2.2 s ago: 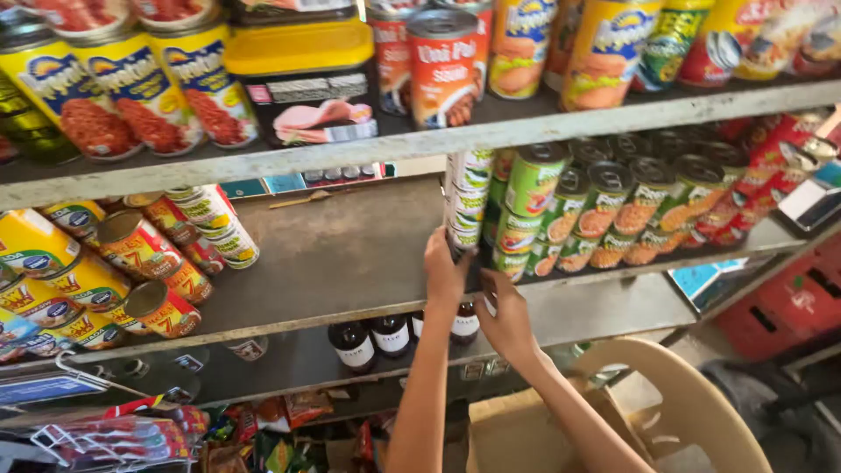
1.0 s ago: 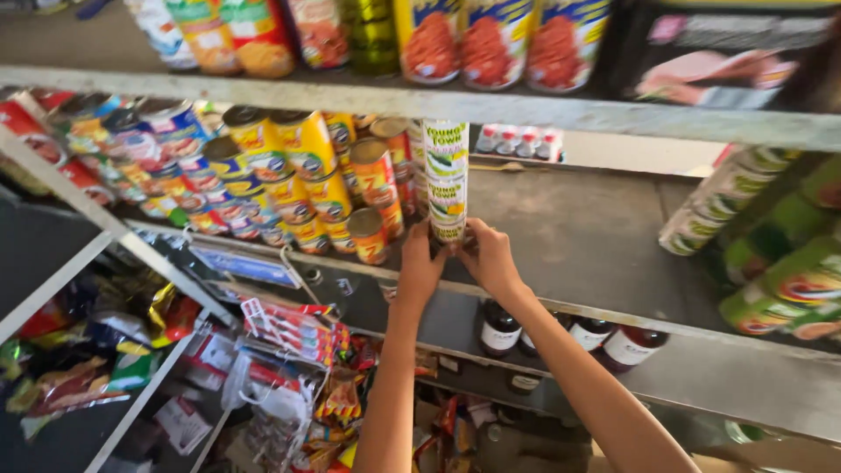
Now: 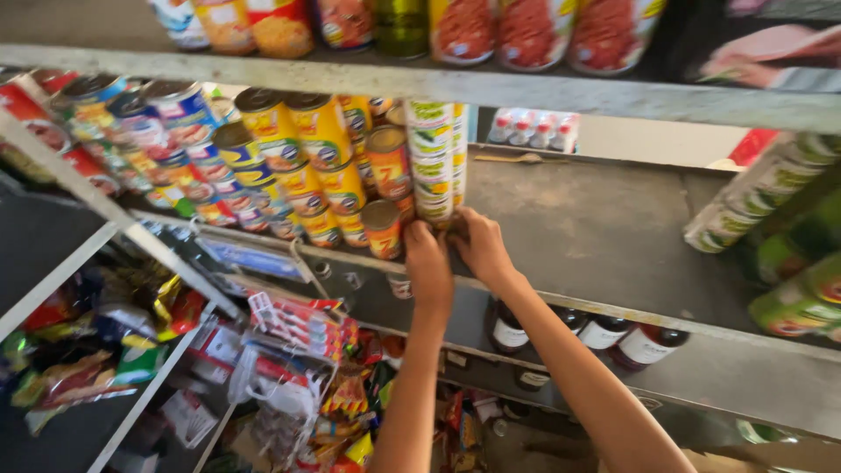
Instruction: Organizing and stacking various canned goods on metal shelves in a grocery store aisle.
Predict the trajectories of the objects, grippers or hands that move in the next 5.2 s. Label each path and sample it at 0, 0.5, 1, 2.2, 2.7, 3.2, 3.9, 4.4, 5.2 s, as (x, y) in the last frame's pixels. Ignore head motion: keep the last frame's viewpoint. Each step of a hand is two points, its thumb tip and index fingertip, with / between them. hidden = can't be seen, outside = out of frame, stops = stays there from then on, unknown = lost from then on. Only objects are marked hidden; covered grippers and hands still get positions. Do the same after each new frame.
stack of white Young's Town cans: (432, 160) (421, 174) stops
stack of white Young's Town cans: (749, 197) (749, 197) (726, 193) (397, 184) (393, 186) (385, 190) stops
stack of green Fresca sardine cans: (802, 300) (802, 300) (802, 300) (802, 300) (802, 300) (802, 300) (753, 220) (739, 211) (618, 195)
left hand: (442, 232)/(427, 225) (696, 239)/(683, 206) (719, 233)/(698, 203) (405, 259)/(388, 244) (403, 255)/(383, 248) (714, 302)/(701, 282) (788, 300)/(763, 265) (733, 264)/(740, 263) (618, 268)/(601, 236)
right hand: (453, 234)/(451, 212) (721, 271)/(754, 232) (723, 269)/(749, 228) (406, 262)/(416, 236) (409, 263)/(415, 240) (763, 315)/(756, 308) (815, 319)/(827, 293) (796, 269)/outside (635, 220)/(671, 180)

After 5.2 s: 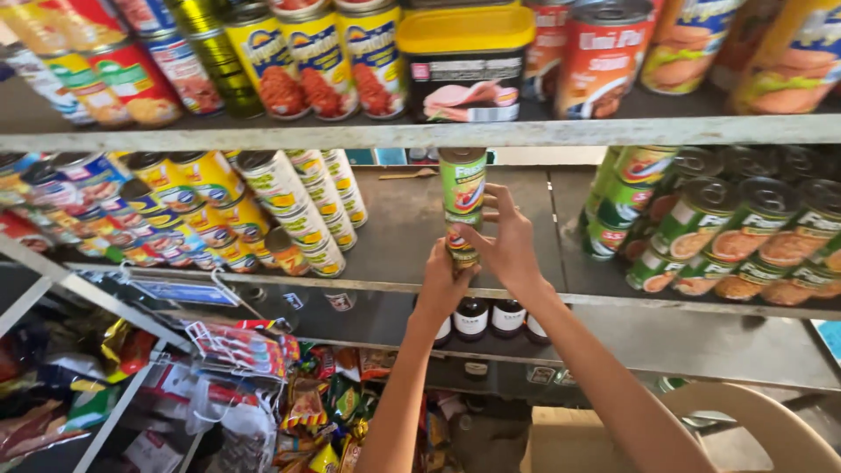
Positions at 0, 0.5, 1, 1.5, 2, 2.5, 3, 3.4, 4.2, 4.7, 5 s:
stack of green Fresca sardine cans: (463, 204) (416, 176) (338, 164) (339, 171) (352, 185) stops
stack of green Fresca and 555 sardine cans: (624, 204) (624, 204) (624, 204) (624, 204) (624, 204) (608, 196) (571, 195) (460, 196) (338, 186) (329, 190) (336, 191)
left hand: (475, 264)/(459, 239) (426, 266)/(399, 227) (354, 248)/(330, 219) (362, 246)/(338, 220) (366, 257)/(356, 235) (625, 253)/(592, 221) (576, 250)/(559, 224) (472, 259)/(452, 236) (345, 252)/(316, 221) (324, 240)/(333, 237) (342, 244)/(339, 241)
right hand: (453, 224)/(479, 189) (418, 255)/(426, 226) (349, 224)/(352, 198) (347, 220)/(351, 191) (401, 255)/(409, 234) (638, 322)/(627, 318) (578, 280)/(598, 251) (454, 262)/(474, 222) (331, 235)/(343, 210) (329, 233)/(339, 216) (348, 239)/(359, 221)

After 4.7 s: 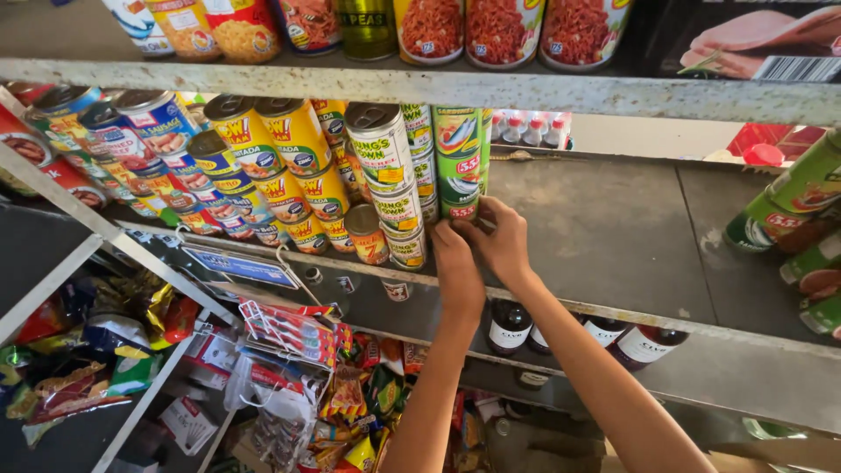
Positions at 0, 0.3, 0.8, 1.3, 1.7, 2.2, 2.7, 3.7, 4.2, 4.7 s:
stack of green Fresca and 555 sardine cans: (459, 166) (469, 169) (468, 189) stops
stack of green Fresca sardine cans: (782, 197) (782, 197) (782, 197) (803, 192) (681, 189) (503, 204) (431, 205) (454, 225) stops
left hand: (451, 227)/(458, 224) (476, 236)/(470, 231) (791, 243)/(767, 217) (832, 244)/(815, 216) (678, 265)/(679, 233) (518, 289)/(499, 251) (399, 267)/(369, 249) (493, 307)/(472, 284) outside outside
right hand: (457, 220)/(468, 200) (477, 230)/(491, 209) outside outside (690, 264)/(723, 222) (506, 285)/(520, 250) (431, 272)/(448, 241) (528, 292)/(548, 267) outside outside

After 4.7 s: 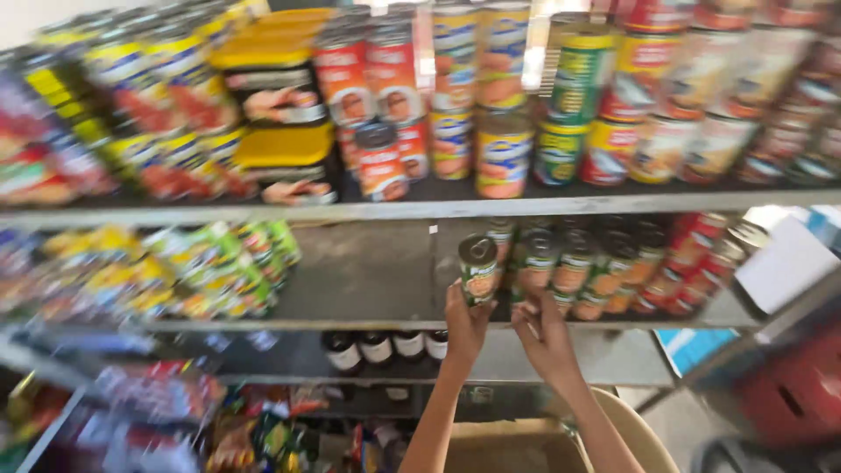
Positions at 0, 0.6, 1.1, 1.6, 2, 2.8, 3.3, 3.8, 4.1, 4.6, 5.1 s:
stack of two Fresca tuna cans: (478, 272) (354, 276) (325, 265) (316, 254) (305, 236) (306, 242) (306, 242) (306, 242) (306, 242) hidden hidden
stack of two Fresca tuna cans: hidden (483, 257) (483, 257) (483, 257) (483, 257) (483, 257) (501, 251) (450, 254) (351, 259) (280, 246) (273, 244)
left hand: (490, 296)/(471, 277) (340, 306)/(328, 280) (311, 297)/(300, 273) (295, 310)/(282, 291) (299, 304)/(287, 280) (312, 295)/(308, 281) (509, 284)/(485, 252) (442, 283)/(429, 257) (345, 293)/(334, 266) (283, 285)/(266, 263) (285, 287)/(275, 270)
right hand: (514, 315)/(523, 288) (322, 305)/(338, 285) (296, 293)/(312, 272) (294, 285)/(310, 278) (292, 262)/(309, 252) (335, 297)/(344, 284) (490, 325)/(500, 312) (439, 295)/(463, 269) (351, 292)/(361, 268) (286, 276)/(296, 252) (282, 277)/(289, 254)

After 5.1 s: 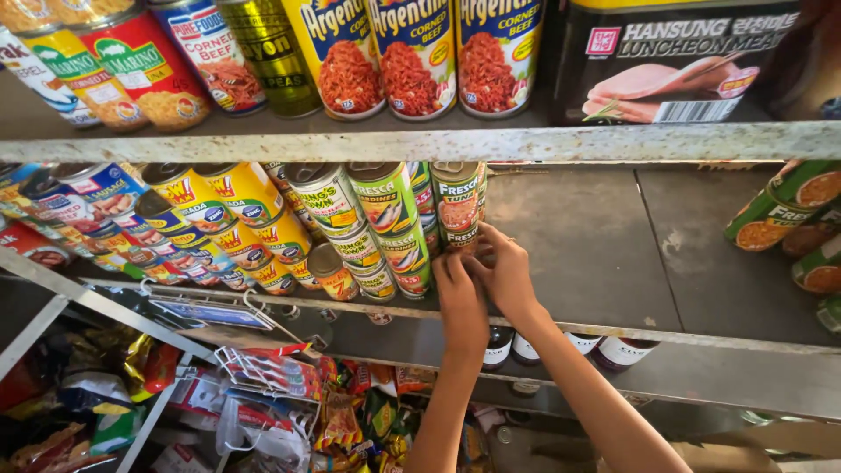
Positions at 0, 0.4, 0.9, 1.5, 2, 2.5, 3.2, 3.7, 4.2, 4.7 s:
stack of two Fresca tuna cans: (778, 208) (778, 208) (778, 208) (778, 208) (755, 217) (531, 244) (455, 248) (462, 252) stops
left hand: (475, 272)/(463, 248) (472, 275)/(464, 251) (486, 274)/(483, 257) (824, 238)/(800, 210) (783, 257)/(789, 210) (545, 304)/(532, 263) (463, 308)/(432, 296) (488, 317)/(458, 302) outside outside
right hand: (465, 256)/(473, 222) (483, 255)/(488, 212) (498, 253)/(508, 217) outside (795, 264)/outside (544, 299)/(560, 253) (456, 296)/(481, 251) (482, 314)/(507, 268) outside outside

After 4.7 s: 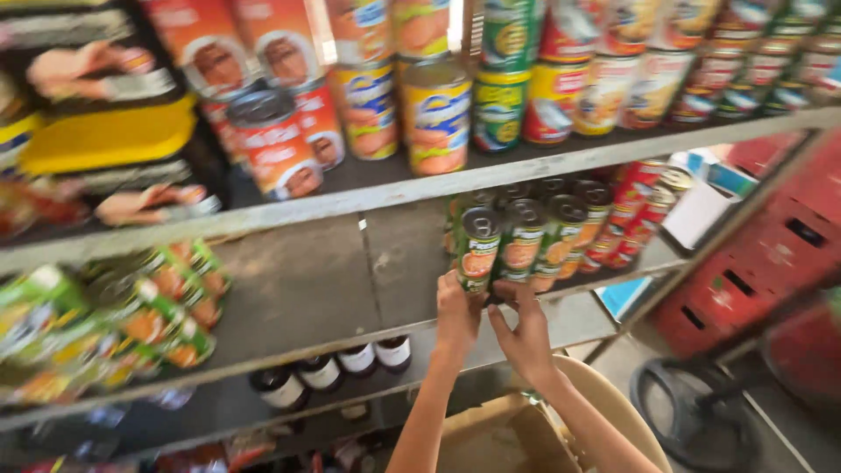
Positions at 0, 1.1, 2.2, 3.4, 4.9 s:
stack of two Fresca tuna cans: (478, 252) (261, 249) (225, 241) stops
stack of two Fresca tuna cans: hidden hidden hidden (437, 245) (196, 264)
left hand: (480, 292)/(457, 266) (227, 302)/(237, 290) (261, 308)/(226, 279) (435, 285)/(415, 260) (230, 315)/(194, 303)
right hand: (493, 306)/(497, 285) (244, 298)/(251, 267) (261, 285)/(241, 257) (429, 290)/(448, 251) (241, 293)/(249, 270)

